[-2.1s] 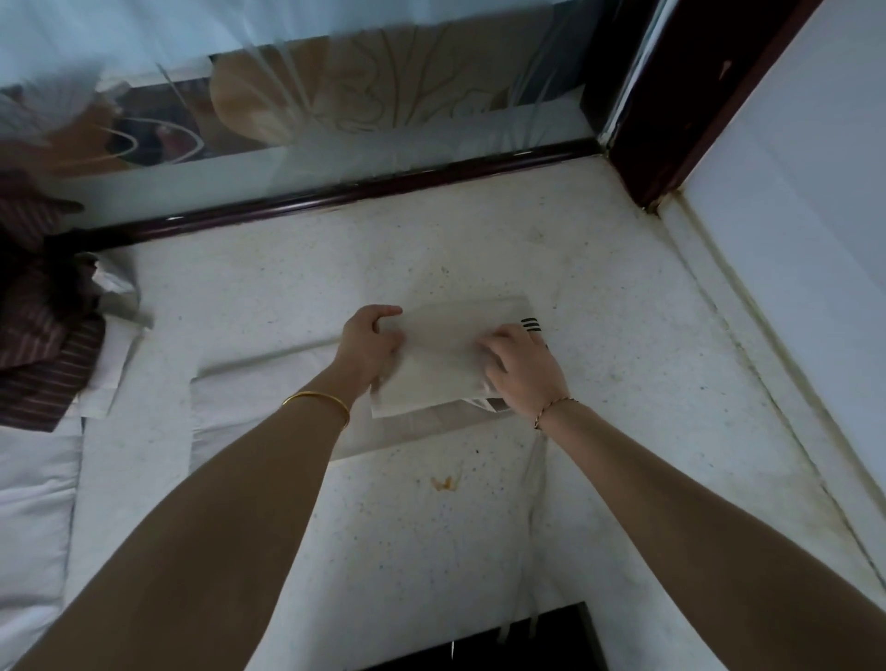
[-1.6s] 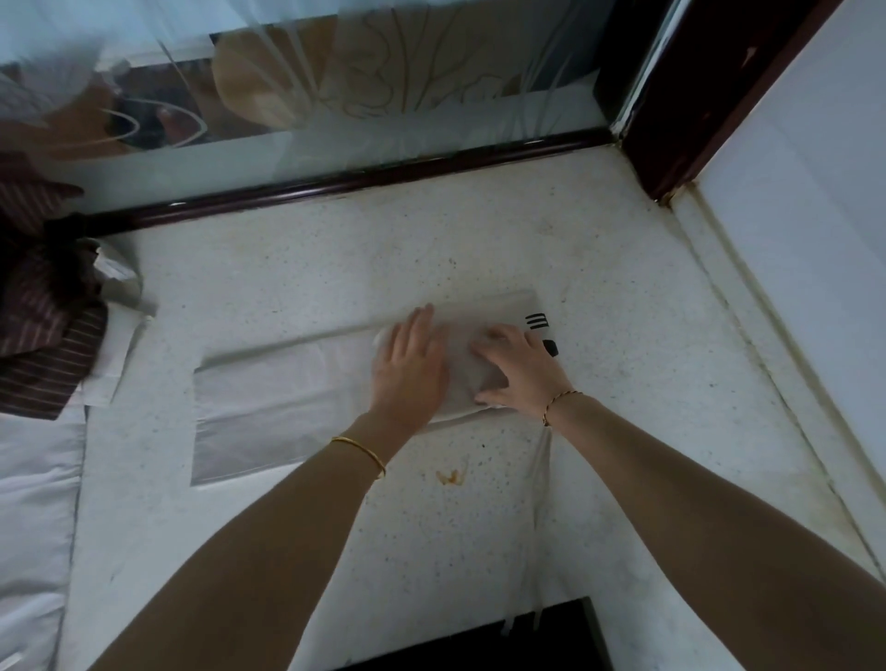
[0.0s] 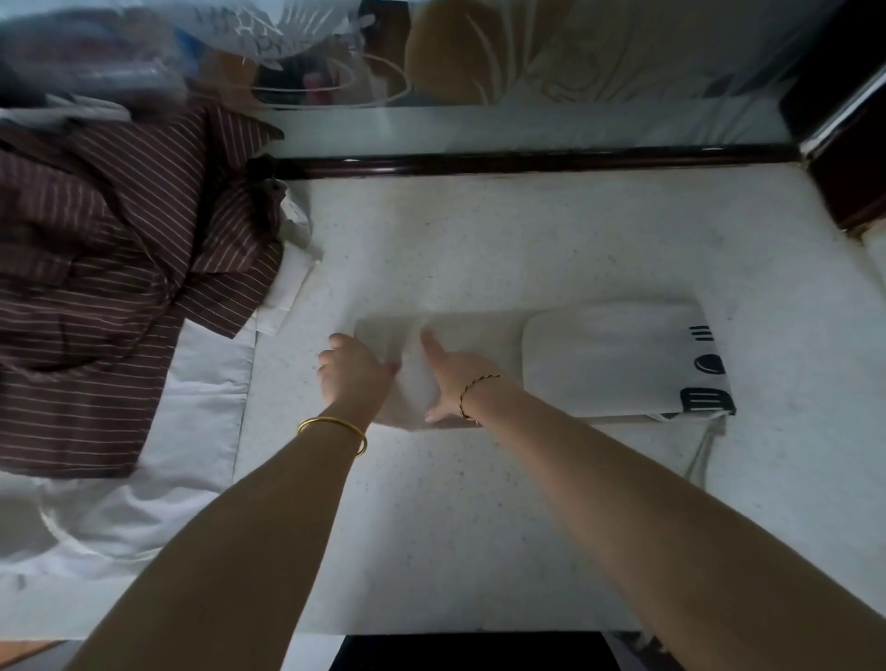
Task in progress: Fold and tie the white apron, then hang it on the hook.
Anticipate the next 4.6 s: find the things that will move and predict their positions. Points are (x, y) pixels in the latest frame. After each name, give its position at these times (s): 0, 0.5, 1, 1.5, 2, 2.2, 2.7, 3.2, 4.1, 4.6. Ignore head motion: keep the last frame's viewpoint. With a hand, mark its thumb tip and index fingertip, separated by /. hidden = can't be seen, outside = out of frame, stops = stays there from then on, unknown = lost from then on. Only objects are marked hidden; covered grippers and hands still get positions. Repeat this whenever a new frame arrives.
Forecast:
white apron with black print: (547, 362) (555, 364) (562, 363) (581, 362) (579, 364) (587, 361) (619, 358) (618, 361) (587, 327) (570, 331)
left hand: (397, 361)/(337, 349) (388, 364)/(354, 355) (414, 336)/(366, 309) (434, 359)/(430, 328) (431, 361)/(417, 358) (465, 336)/(455, 336) (489, 342)/(496, 332) (512, 311)/(507, 300) (505, 352)/(487, 359) (489, 377)/(493, 395)
right hand: (429, 419)/(425, 325) (427, 425)/(419, 316) (417, 412)/(414, 321) (433, 381)/(456, 355) (473, 380)/(468, 356) (469, 359)/(461, 378) (535, 349)/(544, 356) (545, 362)/(546, 357) (565, 369)/(549, 353) (558, 433)/(566, 391)

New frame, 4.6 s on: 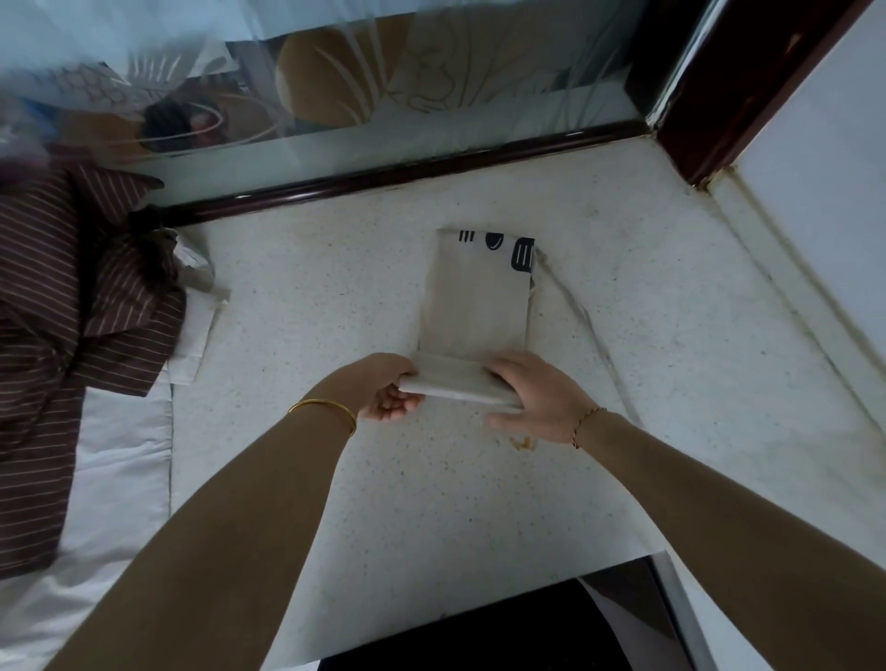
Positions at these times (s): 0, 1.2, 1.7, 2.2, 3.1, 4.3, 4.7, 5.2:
white apron with black print: (475, 318) (487, 320) (490, 318) (485, 308) (488, 321) (504, 341) (477, 356) (511, 346)
left hand: (411, 377)/(418, 393) (448, 335)/(427, 335) (457, 384)/(461, 344) (459, 353)/(460, 332) (449, 359)/(451, 333) (495, 332)/(488, 310) (493, 342)/(483, 321) (489, 261)/(497, 273)
right hand: (482, 414)/(485, 375) (543, 342)/(540, 350) (542, 341)/(545, 341) (531, 354)/(532, 348) (536, 323)/(541, 311) (516, 329)/(536, 334) (494, 313)/(503, 335) (491, 315)/(491, 305)

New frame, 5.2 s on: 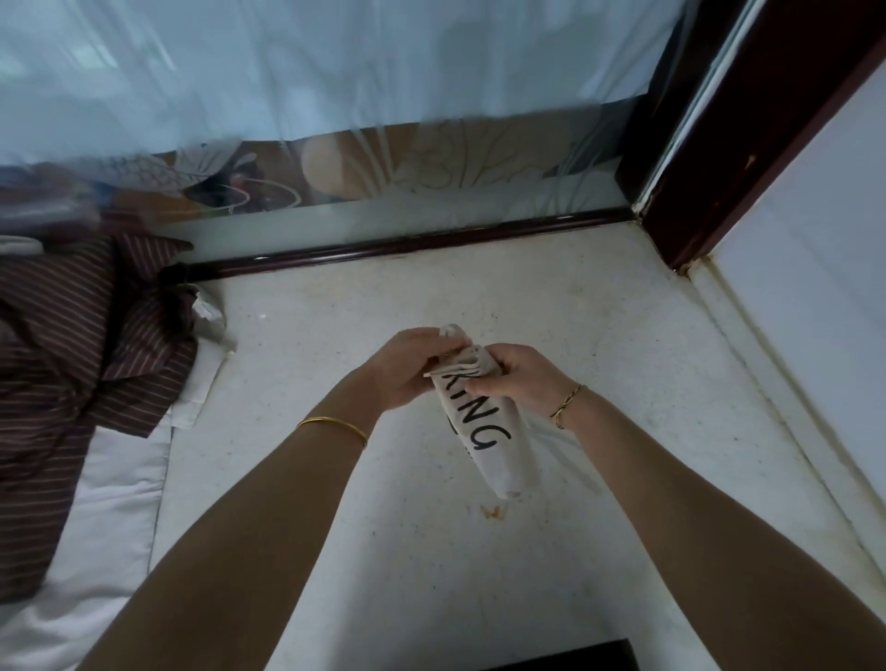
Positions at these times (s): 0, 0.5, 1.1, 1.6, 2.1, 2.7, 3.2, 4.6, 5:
white apron with black print: (480, 419) (504, 399) (490, 359) (474, 348) (481, 333) (482, 331) (434, 312) (490, 360) (480, 365)
left hand: (464, 340)/(472, 350) (423, 307)/(438, 320) (385, 316)/(388, 309) (445, 258)/(454, 240) (447, 309)/(465, 300) (472, 315)/(476, 316) (423, 299)/(423, 299) (482, 388)/(482, 355) (471, 341)/(473, 356)
right hand: (464, 389)/(466, 379) (498, 353)/(480, 346) (498, 316)/(485, 314) (475, 299)/(464, 293) (490, 285)/(485, 281) (489, 275)/(492, 264) (484, 319)/(492, 327) (501, 335)/(507, 338) (489, 328)/(488, 334)

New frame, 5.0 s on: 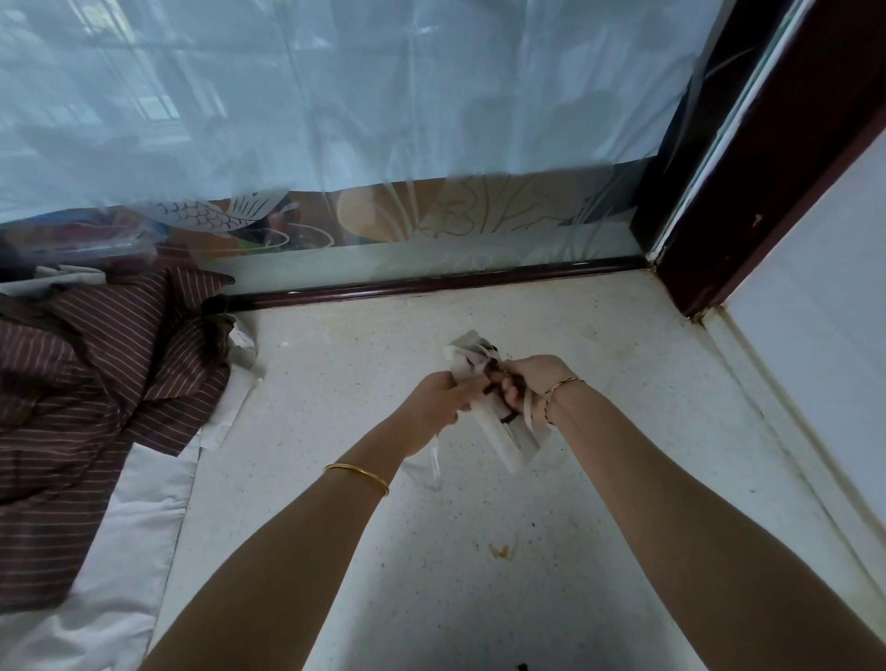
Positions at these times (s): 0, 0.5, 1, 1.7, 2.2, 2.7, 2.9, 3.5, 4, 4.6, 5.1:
white apron with black print: (493, 403) (471, 483) (469, 500) (474, 497) (474, 491) (467, 498) (468, 503) (455, 492) (447, 493) (440, 487) (434, 486)
left hand: (485, 380)/(486, 394) (460, 446)/(442, 464) (467, 461)/(449, 475) (474, 474)/(482, 468) (480, 470)/(476, 470) (463, 462)/(461, 459) (460, 483)/(466, 468) (458, 486)/(460, 459) (451, 487)/(457, 457) (433, 461)/(439, 459) (385, 472)/(396, 484)
right hand: (503, 368)/(502, 374) (482, 455)/(493, 463) (447, 477)/(469, 482) (476, 444)/(473, 483) (503, 459)/(500, 448) (487, 479)/(487, 488) (489, 480)/(486, 490) (466, 449)/(460, 449) (456, 457)/(455, 476) (453, 430)/(461, 463) (513, 435)/(509, 449)

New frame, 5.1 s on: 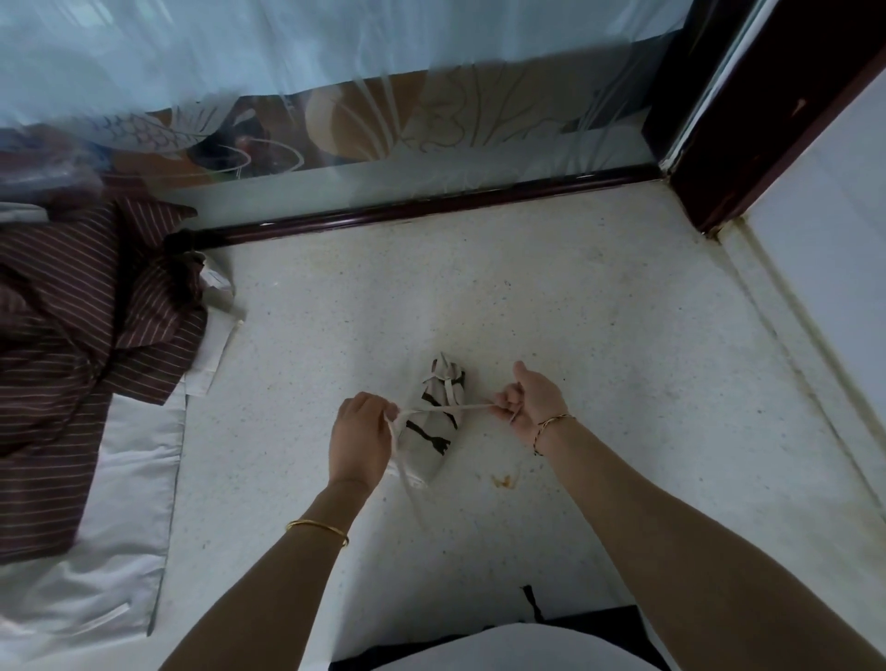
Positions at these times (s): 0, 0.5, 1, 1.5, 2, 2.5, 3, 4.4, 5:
white apron with black print: (432, 422) (430, 427) (430, 438) (438, 436) (436, 442) (430, 429) (423, 420) (428, 436) (764, 270)
left hand: (381, 410)/(392, 422) (431, 400)/(441, 397) (440, 397)/(433, 413) (440, 402)/(433, 404) (444, 411)/(438, 402) (422, 408)/(428, 401) (399, 393)/(399, 405) (369, 364)/(354, 344) (779, 193)/(762, 192)
right hand: (513, 367)/(509, 382) (470, 389)/(477, 410) (456, 392)/(437, 383) (453, 406)/(468, 405) (442, 413)/(439, 404) (449, 399)/(437, 408) (450, 398)/(451, 407) (474, 406)/(481, 423) (804, 156)/(790, 188)

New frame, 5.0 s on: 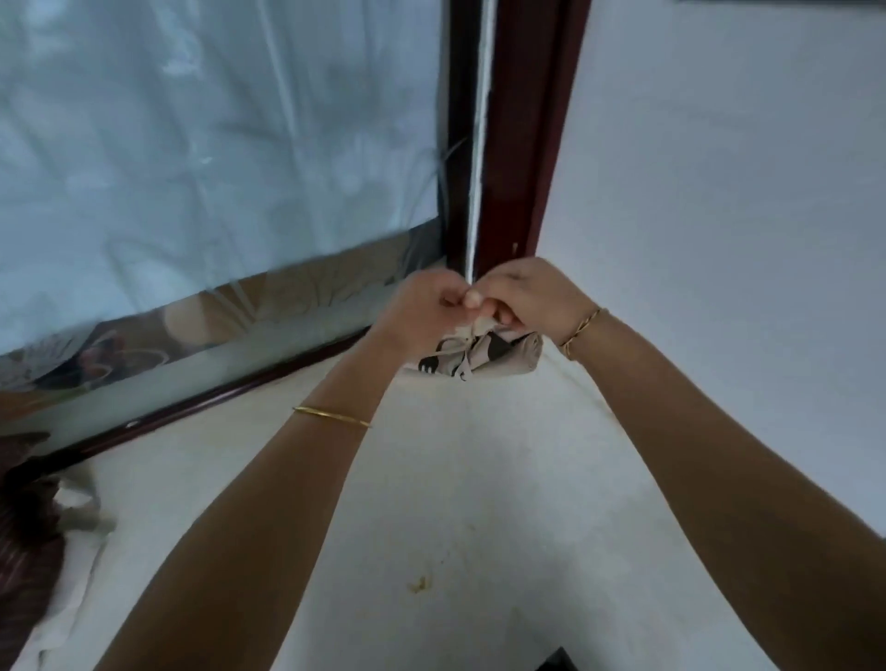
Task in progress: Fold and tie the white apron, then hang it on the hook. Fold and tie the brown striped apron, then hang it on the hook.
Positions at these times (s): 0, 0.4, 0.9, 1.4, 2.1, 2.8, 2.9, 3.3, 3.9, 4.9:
white apron with black print: (475, 353) (652, 118) outside outside outside outside hidden hidden hidden hidden
brown striped apron: (21, 533) (21, 533) (21, 533) (21, 533) (21, 533) (21, 533) (21, 533) (21, 533) outside (279, 481)
left hand: (479, 310)/(473, 311) (651, 34)/(656, 33) outside outside outside (381, 204)/(395, 192) (289, 322)/(304, 314) outside outside (244, 419)/(245, 408)
right hand: (473, 294)/(473, 310) (766, 36)/(698, 65) outside outside outside (422, 192)/(421, 164) (336, 293)/(330, 274) (134, 490)/(135, 478) (67, 515)/(61, 508) (348, 267)/(349, 273)

